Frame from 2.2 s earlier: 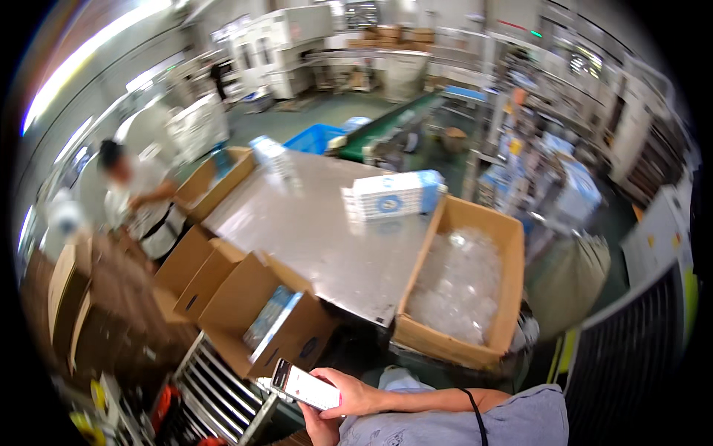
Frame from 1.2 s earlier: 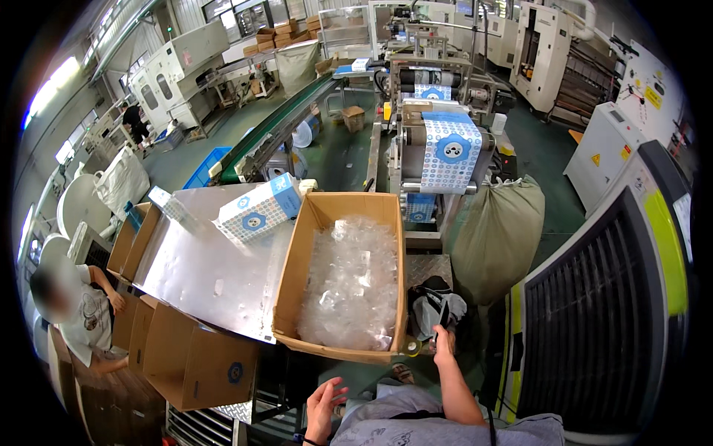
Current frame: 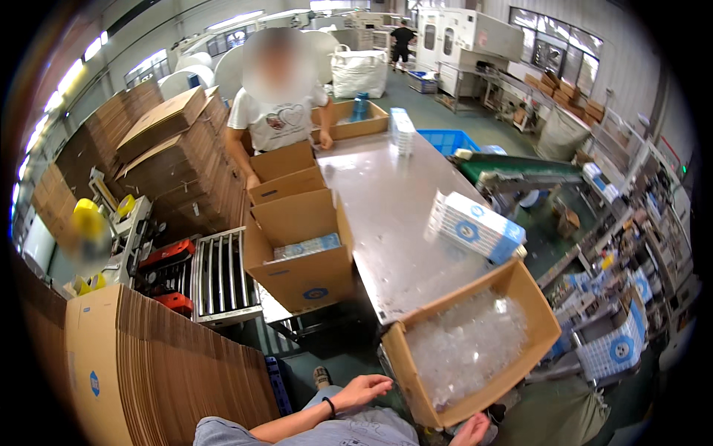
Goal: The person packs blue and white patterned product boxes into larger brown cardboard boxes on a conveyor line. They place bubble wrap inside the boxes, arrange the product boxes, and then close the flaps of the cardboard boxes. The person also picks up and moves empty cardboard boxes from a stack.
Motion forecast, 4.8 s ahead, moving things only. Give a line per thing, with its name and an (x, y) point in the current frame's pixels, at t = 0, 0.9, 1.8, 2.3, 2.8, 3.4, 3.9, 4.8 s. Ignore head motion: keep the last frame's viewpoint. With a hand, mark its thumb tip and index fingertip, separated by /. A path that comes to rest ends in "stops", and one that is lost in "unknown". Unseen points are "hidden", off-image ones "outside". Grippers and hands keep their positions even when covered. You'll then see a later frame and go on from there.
left hand: (387, 384)/(389, 383) (313, 285)/(323, 289) (319, 239)/(323, 243) (267, 244)/(270, 244) (253, 315)/(259, 316) (271, 328)/(273, 334) (270, 321)/(271, 326) (231, 278)/(233, 280)
right hand: (469, 420)/(473, 416) outside (488, 223)/(498, 211) (426, 226)/(432, 212) (363, 286)/(372, 281) (352, 275)/(359, 271) (347, 272)/(352, 269) (334, 260)/(336, 261)

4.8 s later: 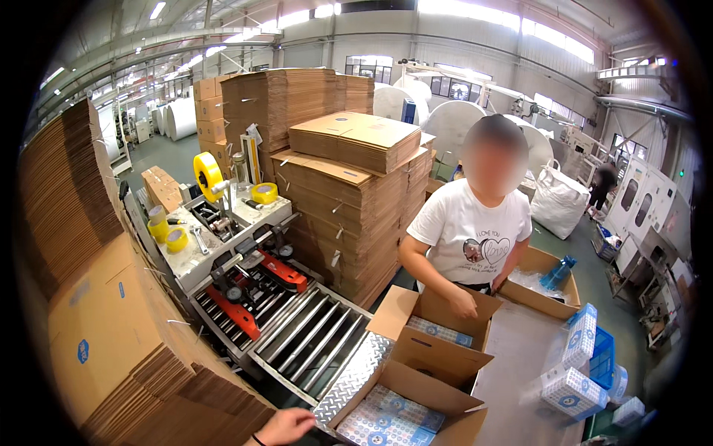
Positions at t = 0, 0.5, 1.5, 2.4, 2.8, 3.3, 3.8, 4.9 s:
left hand: (311, 420)/(312, 418) outside/(132, 327) unknown
right hand: outside outside outside outside outside outside outside (568, 402)/(583, 375)

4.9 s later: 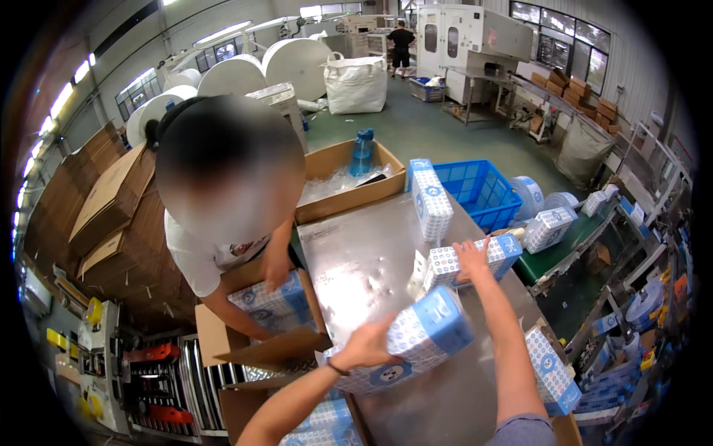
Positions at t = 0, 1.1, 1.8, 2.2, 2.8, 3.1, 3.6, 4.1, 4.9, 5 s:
brown cardboard box: (292, 415) (292, 415) (292, 415) (292, 415) (292, 415) (280, 424) (276, 423) (297, 416) (278, 430) (272, 431)
blue and white patterned product pack: (403, 341) (273, 421) (243, 410) (262, 416) (298, 423) (291, 423) hidden hidden hidden hidden
blue and white patterned product pack: (474, 262) (383, 384) (416, 335) (505, 359) (284, 397) (282, 397) hidden hidden hidden hidden
left hand: (402, 363)/(398, 314) (307, 416)/(313, 397) (276, 403)/(278, 381) (276, 418)/(277, 393) (301, 444)/(301, 412) (220, 432)/(217, 416) (317, 433)/(320, 412) (323, 433)/(327, 413) (260, 414)/(256, 400) (254, 411)/(252, 398)
right hand: (464, 271)/(455, 237) (456, 376)/(431, 337) (491, 348)/(482, 316) (557, 379)/(553, 346) (300, 406)/(271, 387) (328, 387)/(324, 370) (309, 389)/(294, 370) (351, 411)/(335, 399) (357, 403)/(364, 394) (354, 412)/(363, 403)

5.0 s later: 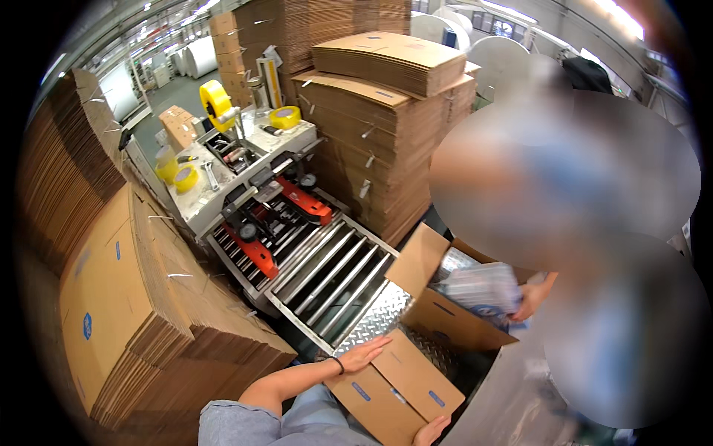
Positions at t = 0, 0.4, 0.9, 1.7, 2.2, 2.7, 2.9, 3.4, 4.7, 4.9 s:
brown cardboard box: (396, 388) (348, 300) (290, 202) (261, 217) (261, 217) hidden hidden hidden hidden hidden
brown cardboard box: (105, 299) (105, 299) (105, 299) (105, 299) (100, 298) (98, 298) (95, 296) (391, 315) (412, 370) (416, 385)
left hand: (379, 350)/(387, 337) (356, 269)/(363, 255) (302, 230)/(300, 210) (280, 325)/(280, 320) (168, 319)/(155, 292) (166, 326)/(152, 296) (126, 286)/(119, 278) unknown
right hand: (438, 416)/(446, 414) (402, 352)/(408, 357) (351, 252)/(364, 251) (380, 369)/(379, 368) (410, 402)/(407, 403) (398, 399)/(400, 394) (405, 403)/(406, 396) (394, 385)/(431, 343) (444, 402)/(453, 382) (460, 388)/(473, 361)

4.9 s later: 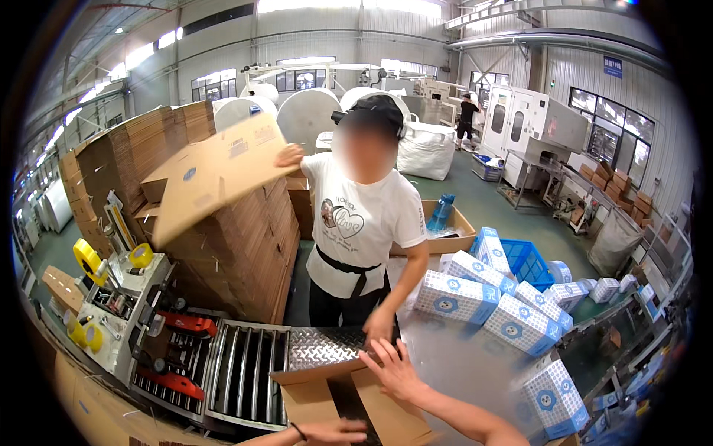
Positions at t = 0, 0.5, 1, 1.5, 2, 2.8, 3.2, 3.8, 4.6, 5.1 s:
brown cardboard box: (351, 407) (321, 394) (296, 399) (358, 402) (383, 403) (468, 363) stops
blue and white patterned product pack: (521, 329) (521, 329) (521, 329) (521, 329) (531, 326) (495, 352) (504, 321) (360, 346) hidden hidden
blue and white patterned product pack: (545, 306) (545, 306) (545, 306) (545, 306) (545, 306) (540, 322) (526, 378) (469, 350) (391, 417) hidden
blue and white patterned product pack: hidden hidden hidden (546, 297) (546, 297) (546, 297) (546, 297) (546, 297) (525, 338) (481, 385)
left hand: outside/(361, 432) (302, 404)/(298, 380) (227, 397)/(245, 398) (299, 406)/(300, 391) (282, 399)/(269, 381) (469, 382)/(481, 354) (444, 338)/(444, 311) (347, 445)/(351, 430) (385, 433)/(384, 428) (476, 409)/(482, 374)
right hand: (380, 387)/(364, 361) (416, 361)/(399, 366) (344, 417)/(344, 399) (357, 415)/(362, 413) (501, 353)/(515, 338) (529, 345)/(559, 321) (485, 388)/(509, 352) (434, 397)/(435, 355) (477, 356)/(496, 338) (528, 386)/(533, 376)

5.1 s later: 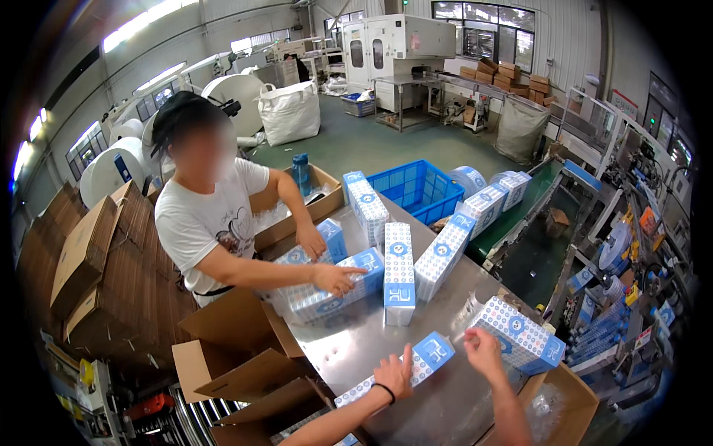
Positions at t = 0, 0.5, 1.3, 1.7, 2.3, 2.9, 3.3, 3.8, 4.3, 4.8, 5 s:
blue and white patterned product pack: (399, 370) (292, 380) outside hidden hidden hidden hidden hidden hidden hidden hidden
blue and white patterned product pack: (443, 254) (420, 289) (280, 426) hidden hidden hidden outside stops
clear plastic wrap: (544, 410) (544, 410) (544, 410) (544, 410) (544, 410) (544, 410) (544, 410) (517, 439) (516, 432) outside (536, 444)
left hand: (414, 389)/(402, 349) (292, 420)/(274, 376) (325, 427)/(320, 417) (296, 420)/(286, 413) (304, 416)/(299, 408) outside/(371, 439) outside outside/(465, 445) outside/(473, 445) (521, 444)/(518, 437) (545, 432)/(545, 421)
right hand: (464, 345)/(465, 333) (428, 301)/(420, 285) (346, 401)/(340, 367) (293, 422)/(285, 419) (292, 407)/(279, 397) outside outside outside outside outside outside/(555, 434)

